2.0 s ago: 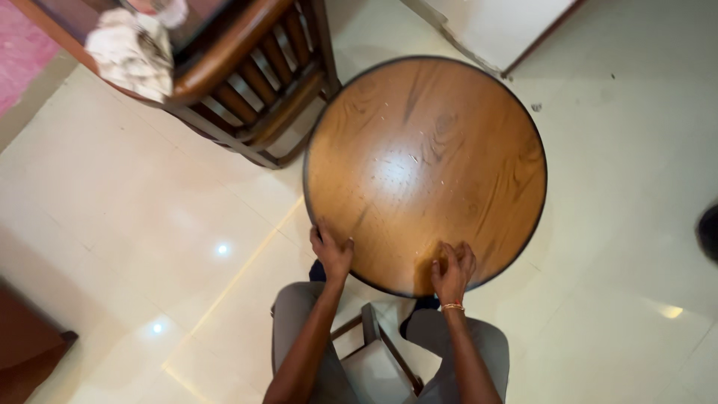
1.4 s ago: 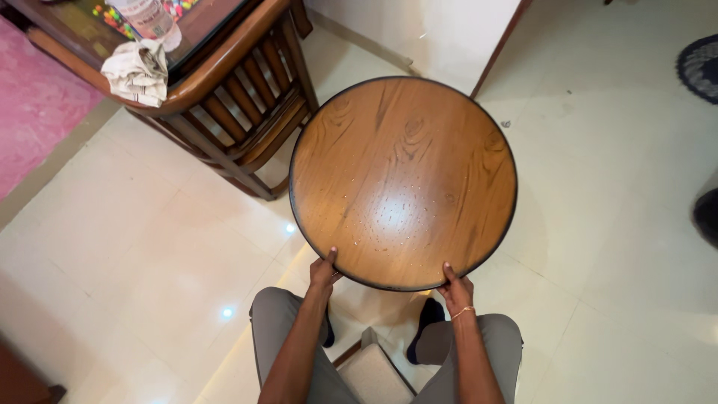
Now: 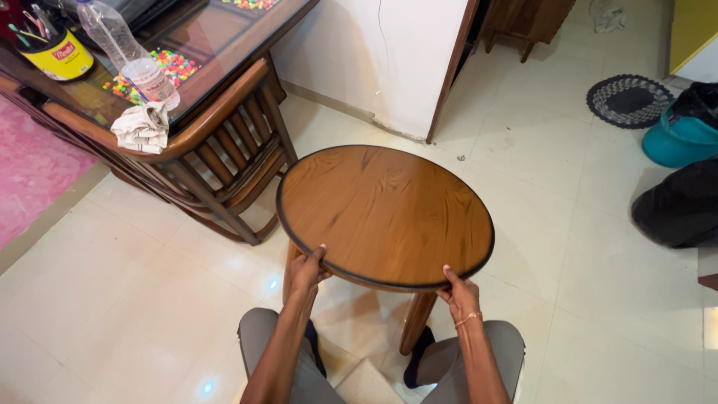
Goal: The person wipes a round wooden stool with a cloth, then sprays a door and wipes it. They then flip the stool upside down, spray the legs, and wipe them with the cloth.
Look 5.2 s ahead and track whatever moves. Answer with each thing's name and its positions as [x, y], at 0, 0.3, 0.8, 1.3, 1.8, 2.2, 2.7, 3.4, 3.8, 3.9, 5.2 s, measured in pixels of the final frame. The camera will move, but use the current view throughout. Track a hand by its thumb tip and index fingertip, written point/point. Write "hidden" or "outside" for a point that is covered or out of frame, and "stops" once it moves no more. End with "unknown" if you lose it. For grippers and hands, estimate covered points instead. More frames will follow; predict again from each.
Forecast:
round wooden stool: [385, 219] [391, 212] [397, 199] [400, 182] [401, 169] [405, 161] [399, 170] [385, 166] [385, 155] [386, 152] [390, 133]
left hand: [324, 244]/[326, 251] [332, 222]/[333, 228] [343, 186]/[344, 193] [353, 165]/[353, 173] [352, 150]/[351, 165] [328, 225]/[301, 209] [324, 244]/[308, 235] [326, 252]/[309, 246] [328, 238]/[312, 234] [329, 236]/[313, 231] [333, 206]/[318, 205]
right hand: [447, 267]/[446, 271] [454, 246]/[453, 250] [464, 214]/[460, 224] [437, 221]/[483, 204] [416, 184]/[409, 165] [421, 181]/[413, 161] [422, 181]/[413, 161] [422, 162]/[409, 150] [414, 146]/[410, 137] [415, 144]/[412, 134] [413, 120]/[415, 108]

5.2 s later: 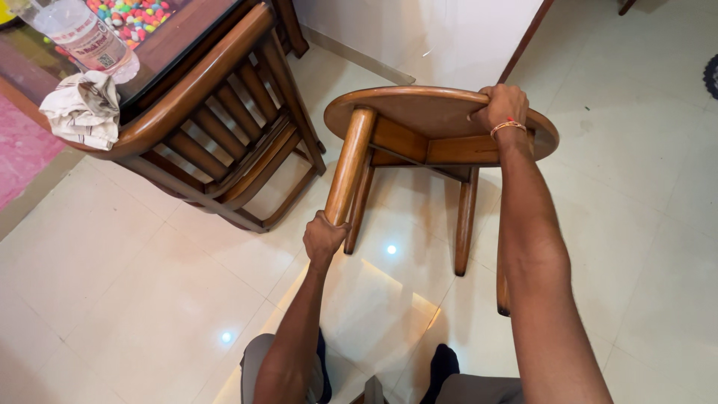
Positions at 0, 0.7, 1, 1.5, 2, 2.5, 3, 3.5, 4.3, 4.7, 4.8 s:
round wooden stool: [438, 144] [442, 146] [441, 144] [437, 143] [434, 148] [428, 147] [430, 149] [425, 156] stops
clear spray bottle with red and white nozzle: [67, 19] [67, 19] [67, 19] [67, 19] [67, 19] [67, 19] [67, 19] [67, 19] [216, 59] [382, 260] [386, 277]
left hand: [349, 227]/[330, 221] [350, 226]/[329, 218] [347, 227]/[328, 220] [346, 226]/[327, 220] [342, 223]/[322, 219] [336, 223]/[318, 218] [272, 195]/[269, 190] [52, 58]/outside [242, 96]/[191, 61] [402, 274]/[368, 258] [407, 289]/[373, 273]
right hand: [471, 117]/[477, 99] [474, 122]/[483, 106] [472, 123]/[487, 106] [471, 121]/[487, 107] [468, 124]/[485, 109] [461, 125]/[477, 108] [462, 126]/[481, 77] [158, 81]/[142, 29] [218, 134]/[237, 12] [345, 251]/[353, 189] [352, 262]/[355, 206]

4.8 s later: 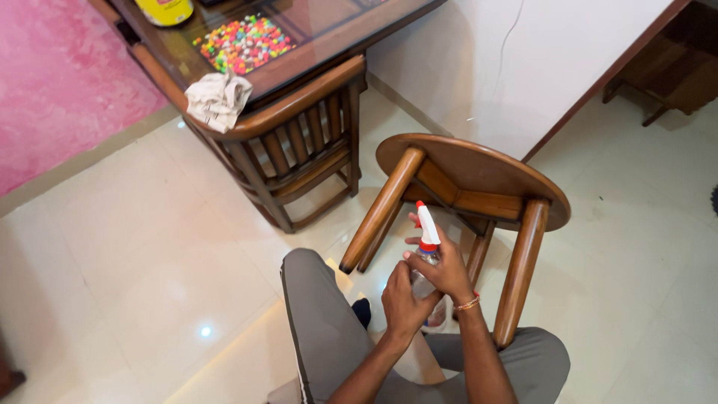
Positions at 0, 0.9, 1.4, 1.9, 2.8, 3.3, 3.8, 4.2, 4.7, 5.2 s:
clear spray bottle with red and white nozzle: [430, 273] [423, 296] [436, 317] [440, 330] [441, 335] [443, 325] [443, 307] [438, 281] [425, 287] [431, 300]
left hand: [443, 288]/[418, 269] [436, 305]/[415, 278] [449, 329]/[424, 302] [449, 336]/[422, 311] [451, 342]/[428, 324] [452, 339]/[427, 318] [450, 323]/[431, 300] [442, 299]/[427, 277] [433, 299]/[413, 273] [446, 314]/[426, 296]
right hand: [408, 253]/[420, 211] [409, 248]/[415, 245] [415, 270]/[416, 262] [403, 285]/[409, 282] [391, 284]/[401, 297] [410, 273]/[415, 281] [424, 252]/[426, 262] [427, 231]/[426, 241] [403, 240]/[406, 251] [398, 268]/[404, 276]

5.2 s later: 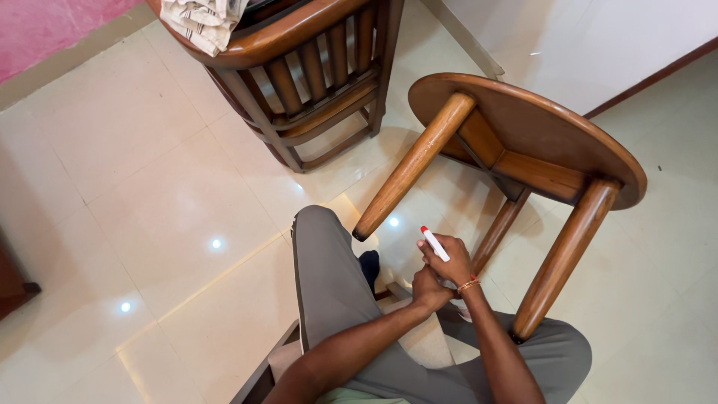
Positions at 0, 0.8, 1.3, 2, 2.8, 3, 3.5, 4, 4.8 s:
clear spray bottle with red and white nozzle: [451, 281] [464, 263] [426, 177] outside outside stops
crumpled white cloth: [204, 20] [204, 20] [204, 20] [204, 20] outside [232, 7] [386, 133] [409, 188] [438, 138]
left hand: [463, 294]/[444, 270] [463, 284]/[454, 255] [423, 208]/[411, 158] outside outside outside [381, 121]/[370, 104] [389, 173]/[385, 166] [376, 170]/[376, 178]
right hand: [418, 242]/[423, 250] [460, 240]/[470, 219] [415, 217]/[433, 169] outside outside [281, 23]/[293, 1] [402, 125]/[405, 105] [413, 185]/[423, 172] [408, 154]/[415, 130]

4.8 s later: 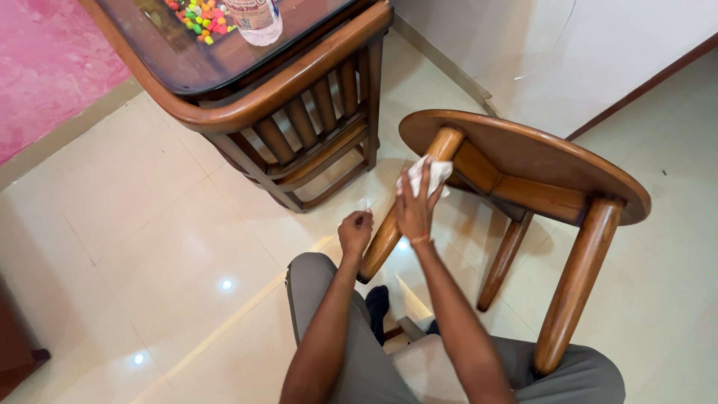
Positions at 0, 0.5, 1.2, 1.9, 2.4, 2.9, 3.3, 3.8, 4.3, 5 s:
crumpled white cloth: [427, 176] [420, 196] [441, 145] [410, 183] [441, 137] [443, 161] [402, 217] [431, 172] [394, 228] [399, 205]
left hand: [370, 209]/[372, 216] [365, 240]/[378, 257] [363, 237]/[372, 248] stops
right hand: [400, 192]/[405, 168] [395, 219]/[394, 199] [420, 167]/[418, 148] [385, 210]/[388, 203] [426, 148]/[422, 138] [432, 164]/[439, 149] [384, 230]/[385, 214] [416, 178]/[429, 157] [415, 214]/[398, 207] [421, 196]/[407, 191]

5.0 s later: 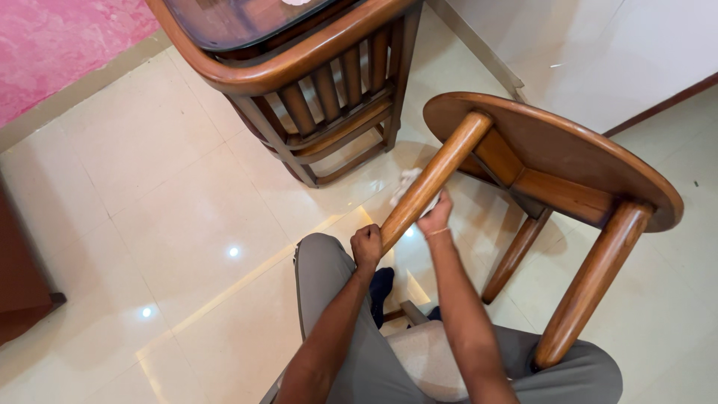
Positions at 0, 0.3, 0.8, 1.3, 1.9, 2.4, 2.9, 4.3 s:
crumpled white cloth: [415, 191] [395, 221] [419, 202] [451, 148] [414, 199] [440, 168] [422, 189] [399, 214]
right hand: [439, 184]/[425, 177] [420, 213]/[406, 208] [398, 215]/[410, 190] [428, 167]/[426, 155] [407, 219]/[395, 205] [424, 189]/[420, 169] [415, 207]/[404, 193] [390, 234]/[382, 221]

